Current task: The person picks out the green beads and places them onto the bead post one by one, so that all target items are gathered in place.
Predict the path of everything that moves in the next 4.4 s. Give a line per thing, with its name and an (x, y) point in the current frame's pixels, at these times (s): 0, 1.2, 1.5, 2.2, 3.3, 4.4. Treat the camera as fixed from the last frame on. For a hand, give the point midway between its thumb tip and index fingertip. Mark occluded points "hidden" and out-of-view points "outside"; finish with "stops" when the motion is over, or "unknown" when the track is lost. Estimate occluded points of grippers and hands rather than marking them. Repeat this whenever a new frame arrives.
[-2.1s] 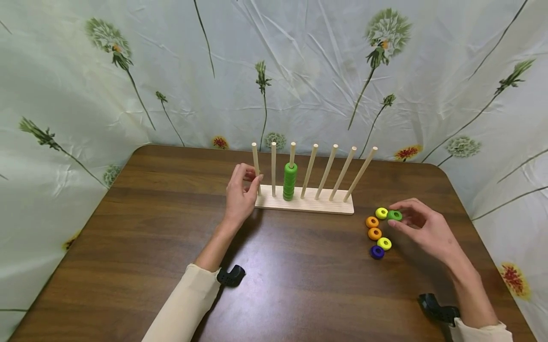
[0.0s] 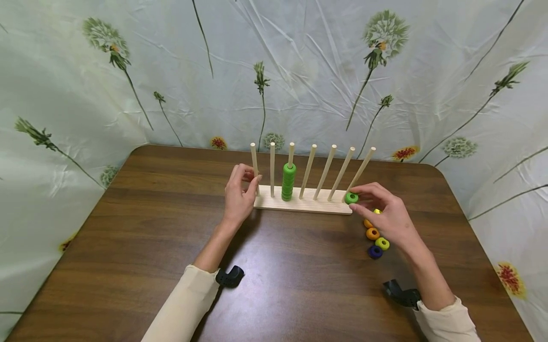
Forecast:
green wooden bead: (351, 199) (326, 179) (322, 176) (310, 166) (297, 145) (290, 163)
right hand: (350, 200) (326, 183) (321, 180) (310, 169) (296, 147) (305, 152)

